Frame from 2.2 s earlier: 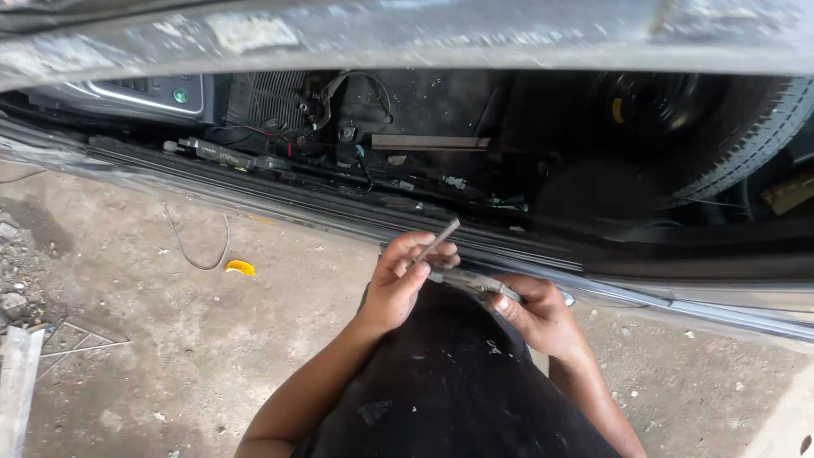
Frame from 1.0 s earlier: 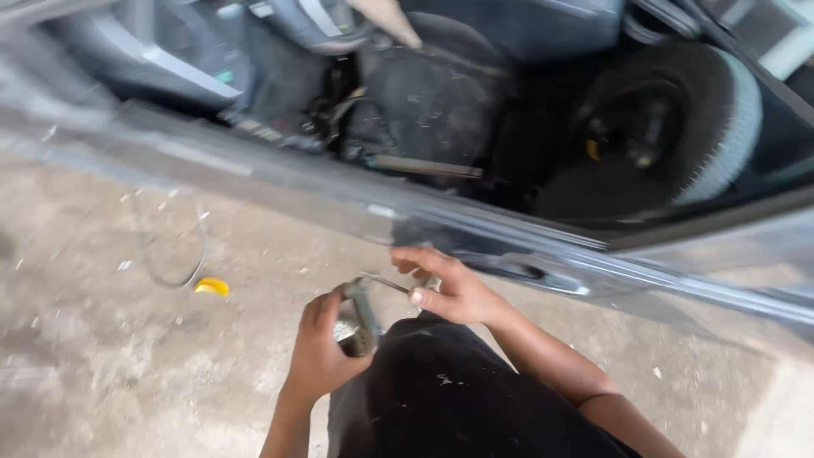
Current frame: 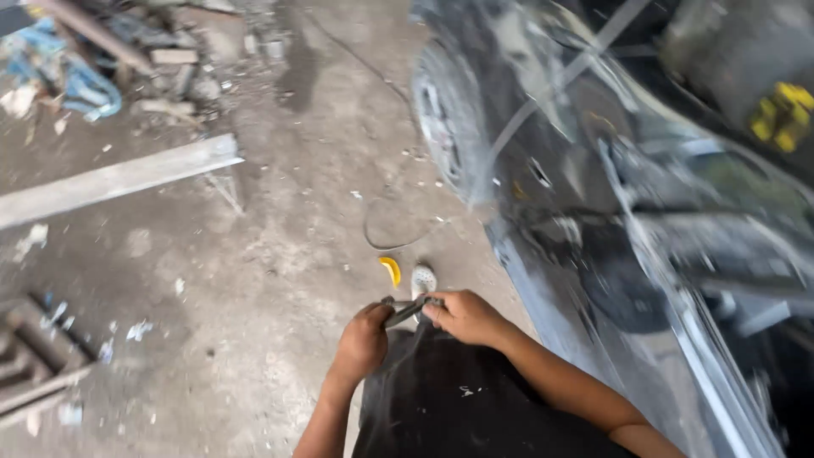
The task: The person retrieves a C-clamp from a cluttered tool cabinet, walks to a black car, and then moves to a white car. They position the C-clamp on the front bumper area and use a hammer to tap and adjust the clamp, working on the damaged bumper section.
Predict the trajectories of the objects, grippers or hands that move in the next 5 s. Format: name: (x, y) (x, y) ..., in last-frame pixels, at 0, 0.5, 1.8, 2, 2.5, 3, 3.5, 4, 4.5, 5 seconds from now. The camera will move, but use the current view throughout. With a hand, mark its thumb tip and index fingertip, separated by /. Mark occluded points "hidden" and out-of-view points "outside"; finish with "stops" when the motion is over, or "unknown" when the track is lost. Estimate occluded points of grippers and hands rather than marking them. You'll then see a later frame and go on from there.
grey metal C-clamp: (407, 310) (305, 103) outside outside outside outside outside outside outside outside
left hand: (377, 325)/(392, 311) (283, 120)/(289, 99) outside outside outside outside outside outside outside outside
right hand: (426, 310)/(421, 299) (325, 88)/(331, 104) outside outside outside outside outside outside outside outside

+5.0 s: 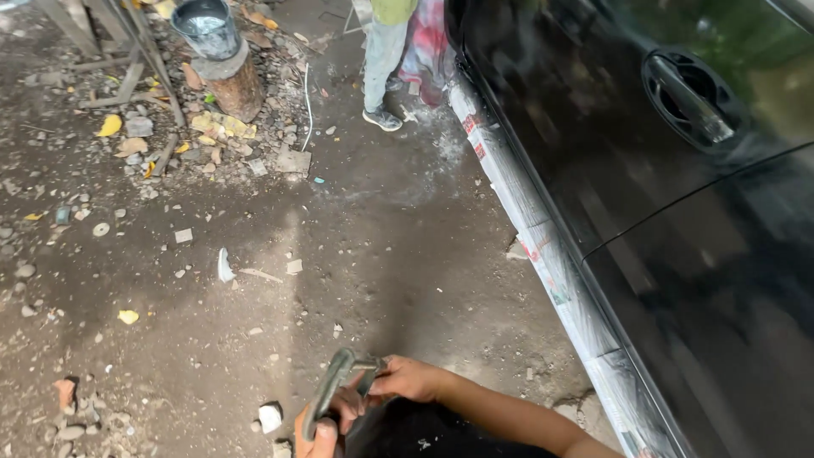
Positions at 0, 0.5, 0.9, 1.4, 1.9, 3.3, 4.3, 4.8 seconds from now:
grey metal C-clamp: (341, 380) (265, 213) (264, 147) (248, 70) (256, 67) (235, 48) (223, 33) (89, 19)
left hand: (325, 423)/(351, 418) (234, 206)/(261, 224) (242, 138)/(258, 162) (235, 67)/(243, 82) (255, 61)/(248, 54) (226, 28)/(226, 25) (204, 4)/(209, 5) outside/(76, 9)
right hand: (370, 389)/(359, 390) (289, 233)/(281, 236) (276, 166)/(268, 165) (263, 78)/(256, 80) (267, 82)/(262, 85) (238, 64)/(236, 69) (231, 62)/(228, 66) (136, 48)/(134, 55)

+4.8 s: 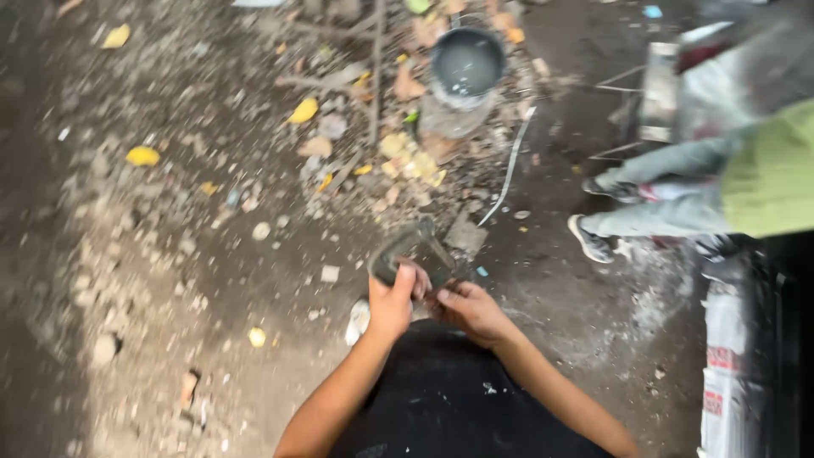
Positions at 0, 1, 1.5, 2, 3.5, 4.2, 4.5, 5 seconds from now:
grey metal C-clamp: (412, 254) (35, 79) hidden hidden outside outside outside outside
left hand: (410, 266)/(414, 279) outside/(28, 96) unknown
right hand: (444, 293)/(434, 295) (112, 51)/(118, 21) outside outside outside outside outside outside

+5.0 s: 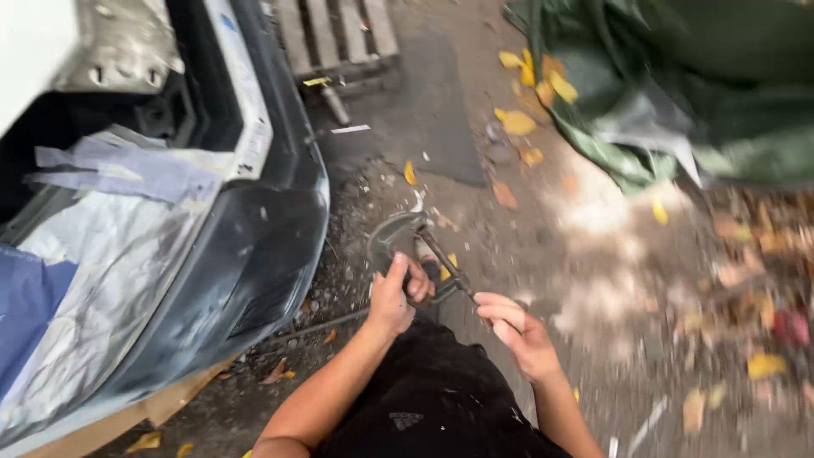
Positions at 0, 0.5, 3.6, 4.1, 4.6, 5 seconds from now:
grey metal C-clamp: (413, 258) (472, 20) outside outside outside outside
left hand: (400, 255)/(414, 275) outside/(470, 14) outside outside outside outside
right hand: (496, 323)/(483, 314) (519, 64)/(511, 61) unknown

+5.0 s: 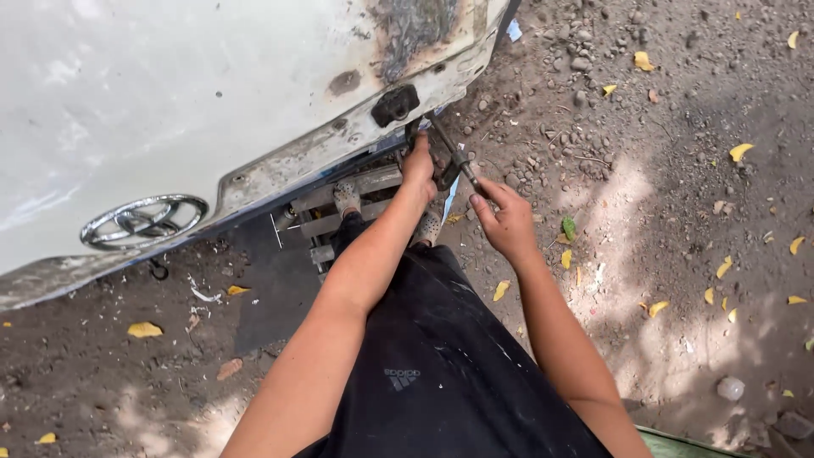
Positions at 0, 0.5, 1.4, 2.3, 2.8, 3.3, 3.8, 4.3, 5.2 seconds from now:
grey metal C-clamp: (443, 150) (457, 136) (467, 137) (462, 125) (467, 134) (465, 120) (477, 129) stops
left hand: (421, 133)/(432, 145) (434, 109)/(445, 125) (439, 110)/(450, 125) (447, 110)/(462, 127) (449, 113)/(462, 131) (454, 110)/(481, 124) (463, 109)/(470, 124) (460, 111)/(469, 125) (487, 141)/(508, 152)
right hand: (469, 203)/(476, 178) (478, 183)/(492, 161) (500, 182)/(503, 135) (469, 180)/(478, 164) (501, 173)/(507, 163) (484, 156)/(466, 156) (520, 121)/(514, 130) (500, 166)/(514, 142) (456, 185)/(467, 163)

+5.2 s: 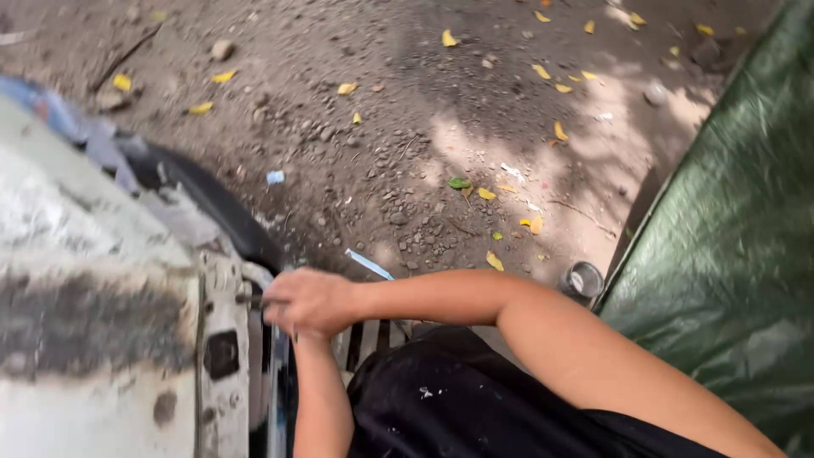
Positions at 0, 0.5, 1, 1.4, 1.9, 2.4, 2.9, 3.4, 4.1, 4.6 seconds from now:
grey metal C-clamp: (259, 303) (252, 310) (268, 308) (279, 307) (265, 310) (273, 306) (279, 302) (277, 304) (276, 299) (276, 295)
right hand: (298, 330)/(282, 316) (278, 360)/(283, 348) (249, 285)/(256, 289) (311, 312)/(284, 294) (307, 317)/(288, 293) (296, 324)/(300, 294) (296, 314)/(303, 291) (283, 313)/(303, 296) (286, 304)/(299, 291) (285, 298)/(301, 289)

